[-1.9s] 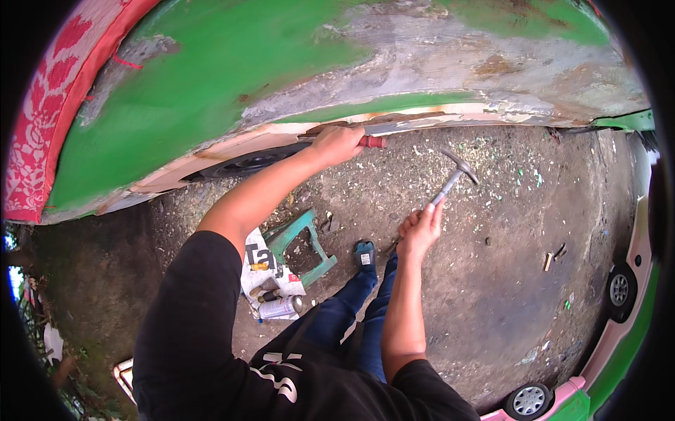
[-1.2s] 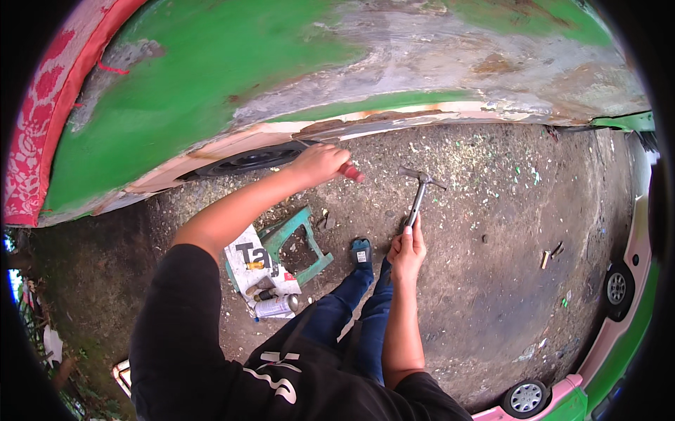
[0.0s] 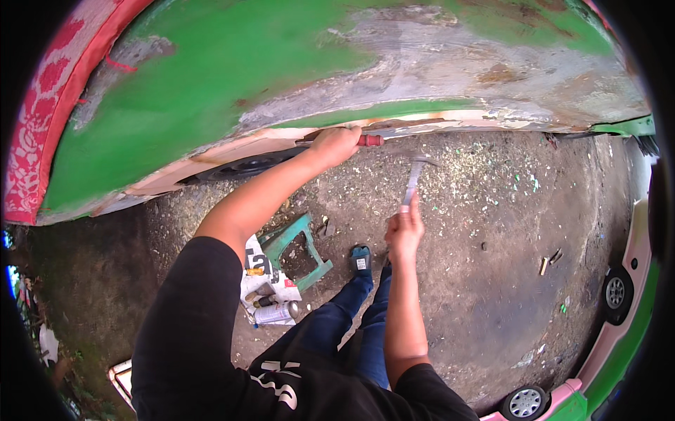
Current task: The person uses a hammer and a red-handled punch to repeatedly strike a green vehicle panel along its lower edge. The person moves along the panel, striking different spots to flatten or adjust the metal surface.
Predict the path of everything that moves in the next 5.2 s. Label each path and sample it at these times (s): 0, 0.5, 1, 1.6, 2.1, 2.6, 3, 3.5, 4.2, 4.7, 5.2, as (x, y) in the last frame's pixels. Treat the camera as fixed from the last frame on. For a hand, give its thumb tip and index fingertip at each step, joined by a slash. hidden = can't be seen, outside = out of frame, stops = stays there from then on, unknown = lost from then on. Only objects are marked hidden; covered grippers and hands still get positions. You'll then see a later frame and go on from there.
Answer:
metal hammer: (412, 184) (406, 176) (420, 198) (430, 203) (414, 198) (424, 196) (408, 209) (411, 209) (422, 212) (415, 211) (403, 187)
red-handled punch: (363, 140) (360, 143) (332, 176) (359, 167) (368, 161) (355, 164) (310, 211) (338, 195) (322, 193) (331, 187) (330, 158)
left hand: (358, 148)/(353, 138) (355, 150)/(350, 139) (336, 174)/(328, 169) (351, 166)/(348, 161) (354, 161)/(353, 154) (349, 165)/(346, 158) (324, 199)/(313, 199) (343, 192)/(339, 188) (322, 195)/(320, 187) (336, 183)/(328, 180) (338, 154)/(324, 155)
right hand: (406, 208)/(416, 192) (397, 205)/(409, 187) (410, 228)/(422, 210) (420, 231)/(430, 215) (394, 221)/(405, 207) (397, 219)/(408, 204) (400, 239)/(412, 221) (403, 241)/(414, 223) (413, 243)/(425, 226) (408, 242)/(418, 224) (398, 229)/(410, 203)

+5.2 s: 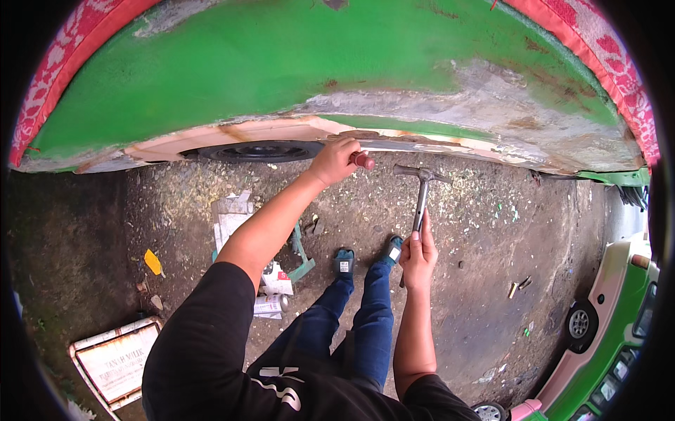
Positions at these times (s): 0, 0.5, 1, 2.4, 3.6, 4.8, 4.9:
metal hammer: (422, 197) (420, 202) (431, 180) (408, 210) (424, 205) (394, 239) (387, 232)
red-handled punch: (358, 158) (361, 162) (361, 149) (346, 174) (352, 163) (339, 184) (343, 179)
left hand: (365, 156)/(353, 154) (366, 159)/(357, 155) (366, 149)/(357, 144) (354, 169)/(343, 167) (361, 156)/(349, 157) (343, 187)/(336, 180) (347, 185)/(337, 177)
right hand: (413, 234)/(424, 212) (410, 238)/(422, 217) (416, 218)/(432, 198) (400, 246)/(415, 226) (404, 238)/(423, 217) (388, 262)/(394, 246) (382, 252)/(381, 234)

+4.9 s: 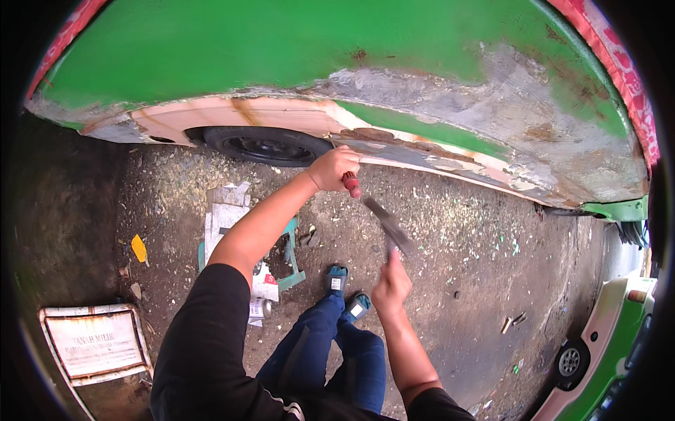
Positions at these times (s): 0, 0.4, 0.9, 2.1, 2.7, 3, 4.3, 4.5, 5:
metal hammer: (391, 240) (400, 218) (405, 196) (411, 209) (428, 258) (494, 321) (546, 334) (536, 291) (535, 266)
red-handled punch: (349, 180) (352, 169) (353, 170) (343, 177) (331, 201) (300, 250) (255, 261) (326, 217) (392, 174)
left hand: (353, 187)/(344, 177) (358, 172)/(350, 167) (359, 174)/(346, 166) (352, 178)/(337, 175) (344, 197)/(329, 195) (314, 255)/(296, 249) (282, 263)/(277, 246) (355, 225)/(355, 208) (415, 189)/(419, 178)
right hand: (382, 263)/(385, 240) (395, 253)/(410, 235) (395, 237)/(407, 215) (404, 248)/(415, 225) (422, 298)/(435, 274) (482, 357)/(500, 332) (525, 370)/(530, 353) (519, 333)/(528, 317) (518, 316)/(529, 300)

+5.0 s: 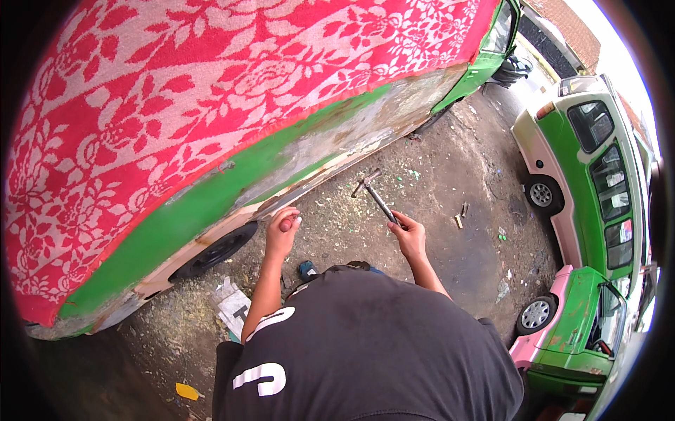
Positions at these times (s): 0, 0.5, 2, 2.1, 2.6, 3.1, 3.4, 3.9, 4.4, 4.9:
metal hammer: (379, 200) (405, 195) (447, 143) (447, 139) (458, 138) (475, 142) (479, 143) (483, 135) (473, 137) (471, 140)
red-handled punch: (287, 222) (298, 222) (369, 149) (373, 151) (396, 171) (417, 133) (433, 124) (455, 126) (445, 129) (442, 130)
left hand: (299, 220)/(297, 215) (310, 217)/(307, 212) (380, 145)/(378, 146) (383, 146)/(381, 148) (400, 166)/(399, 163) (422, 134)/(421, 130) (434, 125)/(437, 122) (454, 127)/(456, 125) (443, 130)/(445, 128) (442, 131)/(440, 128)
right hand: (389, 225)/(393, 213) (418, 214)/(417, 207) (454, 157)/(452, 154) (455, 154)/(453, 151) (466, 150)/(463, 148) (480, 153)/(479, 151) (485, 155)/(483, 153) (491, 144)/(487, 142) (480, 144)/(476, 143) (477, 148)/(474, 147)

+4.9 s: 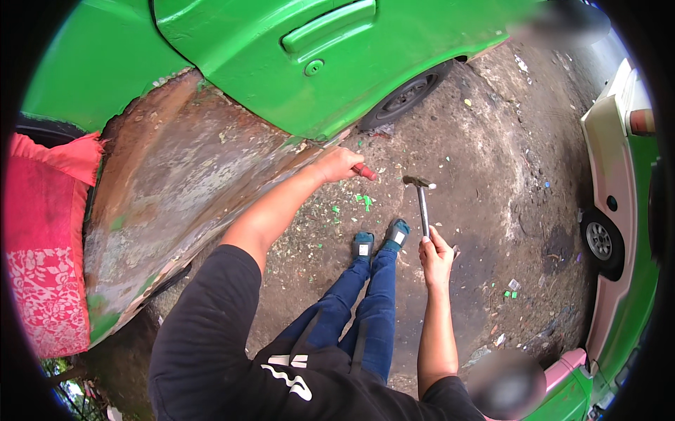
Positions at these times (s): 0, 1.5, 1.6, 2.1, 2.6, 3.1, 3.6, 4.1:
metal hammer: (423, 207) (405, 165) (411, 169) (407, 162) (437, 162) (415, 189) (399, 197) (387, 201)
red-handled punch: (359, 168) (369, 137) (365, 140) (364, 136) (355, 143) (345, 164) (328, 183) (327, 180)
left hand: (358, 172)/(354, 166) (364, 142)/(359, 137) (362, 142)/(356, 137) (362, 139)/(356, 135) (353, 149)/(349, 142) (353, 169)/(340, 161) (342, 178)/(323, 178) (337, 172)/(320, 174)
right hand: (424, 238)/(426, 224) (397, 192)/(406, 175) (407, 196)/(414, 181) (404, 188)/(407, 174) (432, 187)/(436, 173) (413, 215)/(416, 201) (399, 225)/(402, 208) (390, 232)/(393, 212)

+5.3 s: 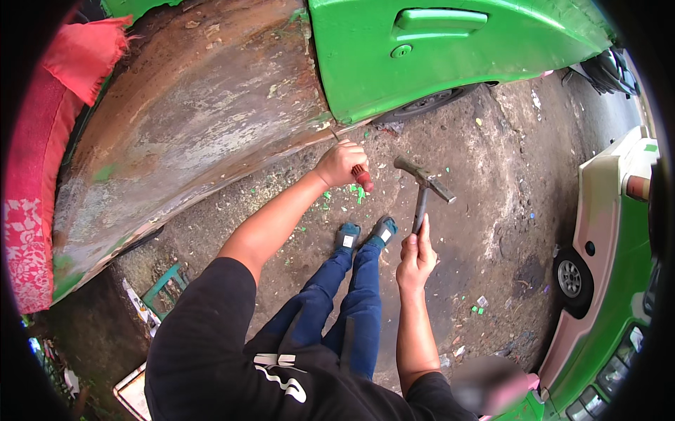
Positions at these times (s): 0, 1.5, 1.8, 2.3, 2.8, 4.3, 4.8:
metal hammer: (421, 204) (393, 210) (398, 217) (424, 212) (411, 190) (447, 204) (429, 200)
red-handled punch: (359, 173) (349, 170) (357, 174) (381, 150) (390, 155) (377, 163) (389, 150)
left hand: (365, 170)/(357, 167) (360, 164)/(346, 163) (367, 168)/(353, 166) (376, 149)/(372, 147) (385, 149)/(379, 148) (372, 162)/(367, 158) (384, 149)/(379, 147)
right hand: (409, 236)/(422, 216) (388, 243)/(397, 225) (390, 250)/(400, 231) (412, 244)/(424, 225) (401, 222)/(414, 202) (432, 235)/(441, 219) (413, 228)/(426, 213)

